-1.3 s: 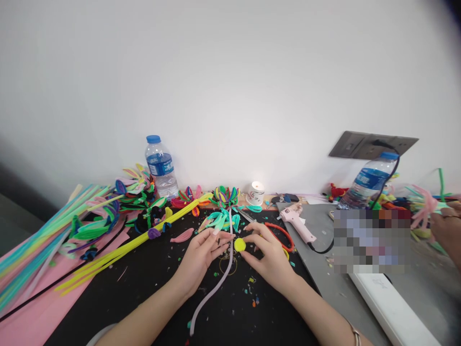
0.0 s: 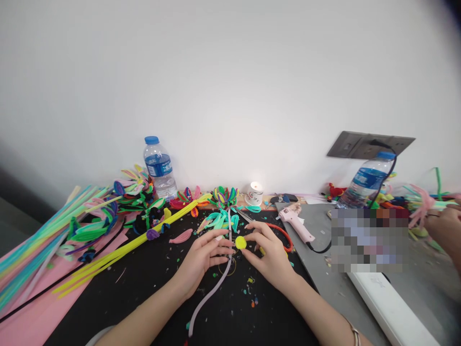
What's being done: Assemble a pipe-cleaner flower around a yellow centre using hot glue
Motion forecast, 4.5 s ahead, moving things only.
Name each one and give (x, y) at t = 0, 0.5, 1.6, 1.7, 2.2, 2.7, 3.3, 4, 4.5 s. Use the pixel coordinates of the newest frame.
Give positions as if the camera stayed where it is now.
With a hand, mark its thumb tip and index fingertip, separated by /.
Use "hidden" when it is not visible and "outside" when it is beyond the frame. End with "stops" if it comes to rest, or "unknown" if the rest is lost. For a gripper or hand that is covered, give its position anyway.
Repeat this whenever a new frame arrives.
yellow pipe-cleaner flower centre: (241, 243) (240, 244) (234, 255) (234, 255) (233, 256) (233, 256) (232, 255) (230, 250) (230, 250)
left hand: (224, 237)/(228, 232) (231, 248)/(226, 235) (236, 258)/(236, 249) (236, 259)/(236, 250) (236, 257)/(233, 249) (235, 257)/(234, 251) (236, 255)/(232, 253) (234, 251)/(230, 249) (234, 251)/(230, 249)
right hand: (246, 248)/(245, 245) (245, 249)/(244, 245) (238, 260)/(236, 255) (238, 261)/(235, 256) (237, 260)/(235, 255) (236, 259)/(236, 256) (236, 258)/(237, 253) (243, 254)/(247, 250) (249, 241)/(261, 252)

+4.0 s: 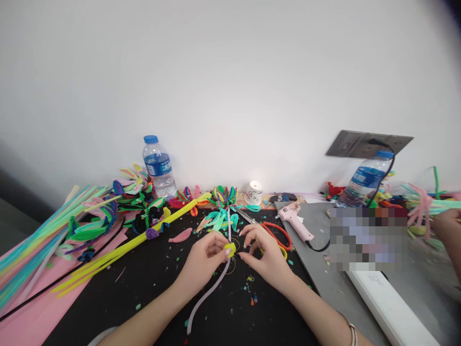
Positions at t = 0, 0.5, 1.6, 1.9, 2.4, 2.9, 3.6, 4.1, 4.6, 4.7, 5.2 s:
right hand: (242, 253)/(247, 248) (248, 240)/(260, 250) (247, 240)/(262, 249) (249, 242)/(258, 246) (253, 256)/(253, 246) (247, 238)/(254, 248) (246, 240)/(253, 247) (252, 232)/(256, 251) (247, 240)/(258, 250) (249, 237)/(261, 253) (252, 234)/(263, 244)

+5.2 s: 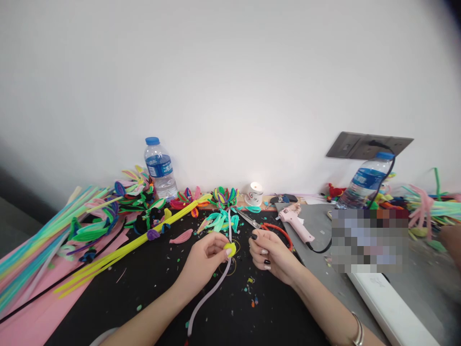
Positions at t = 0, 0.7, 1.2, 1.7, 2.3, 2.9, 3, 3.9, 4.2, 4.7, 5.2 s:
right hand: (253, 235)/(263, 245) (248, 245)/(254, 243) (259, 226)/(260, 247) (238, 253)/(239, 248) (237, 255)/(239, 255) (239, 255)/(240, 253) (240, 255)/(241, 253) (240, 255)/(238, 257) stops

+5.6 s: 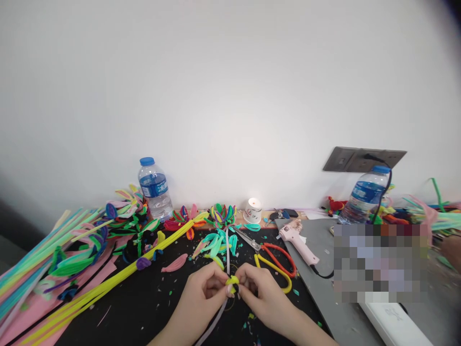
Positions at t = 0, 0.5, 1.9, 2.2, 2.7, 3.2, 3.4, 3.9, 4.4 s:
left hand: (235, 285)/(228, 288) (235, 285)/(227, 286) (230, 279)/(223, 282) (229, 278)/(221, 281) (229, 277)/(219, 279) (229, 278)/(220, 281) (229, 279)/(220, 281) (230, 279)/(220, 282) (232, 283)/(222, 286)
right hand: (239, 287)/(236, 289) (239, 286)/(237, 290) (243, 277)/(251, 293) (247, 271)/(248, 284) (248, 267)/(253, 287) (245, 274)/(246, 286) (244, 276)/(247, 286) (245, 279)/(249, 286) (240, 289)/(237, 291)

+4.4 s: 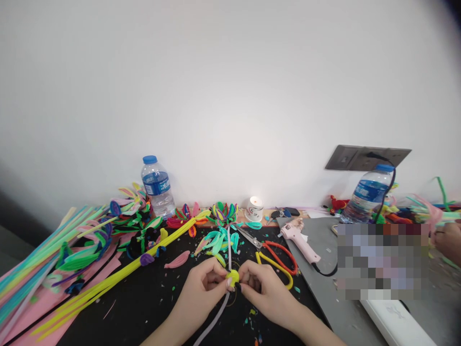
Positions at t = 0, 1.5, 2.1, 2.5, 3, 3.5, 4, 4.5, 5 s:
yellow pipe-cleaner flower centre: (233, 278) (229, 273) (232, 278) (236, 282) (236, 284) (236, 285) (236, 286) (240, 276) (263, 241)
left hand: (234, 279)/(224, 282) (230, 273)/(221, 276) (231, 276)/(223, 277) (235, 283)/(230, 274) (235, 284)/(230, 273) (234, 284)/(231, 274) (236, 286)/(232, 275) (232, 280)/(231, 264) (223, 268)/(219, 256)
right hand: (242, 285)/(238, 288) (264, 251)/(259, 248) (247, 276)/(243, 268) (239, 283)/(238, 284) (239, 285)/(239, 287) (240, 285)/(239, 287) (240, 286)/(238, 289) (245, 274)/(244, 277) (266, 242)/(267, 245)

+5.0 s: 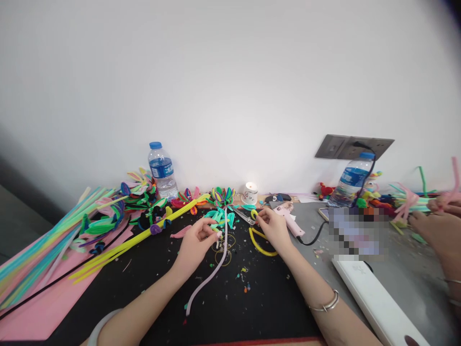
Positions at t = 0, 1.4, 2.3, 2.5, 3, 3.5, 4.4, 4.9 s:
yellow pipe-cleaner flower centre: (254, 214) (251, 214) (251, 214) (251, 214) (251, 214) (251, 214) (250, 212) (235, 227)
long pale pink pipe cleaner: (223, 256) (223, 257) (239, 253) (238, 250) (343, 254) (260, 216) (252, 187) (253, 210)
left hand: (220, 232)/(217, 224) (225, 255)/(220, 257) (240, 265)/(239, 260) (239, 261)/(235, 270) (226, 234)/(227, 226) (236, 252)/(229, 257) (230, 240)/(227, 246) (230, 241)/(228, 228)
right hand: (258, 216)/(258, 219) (248, 228)/(248, 236) (250, 231)/(240, 220) (256, 220)/(249, 215) (266, 219)/(256, 223) (248, 231)/(239, 233) (252, 212)/(254, 212) (237, 224)/(240, 220)

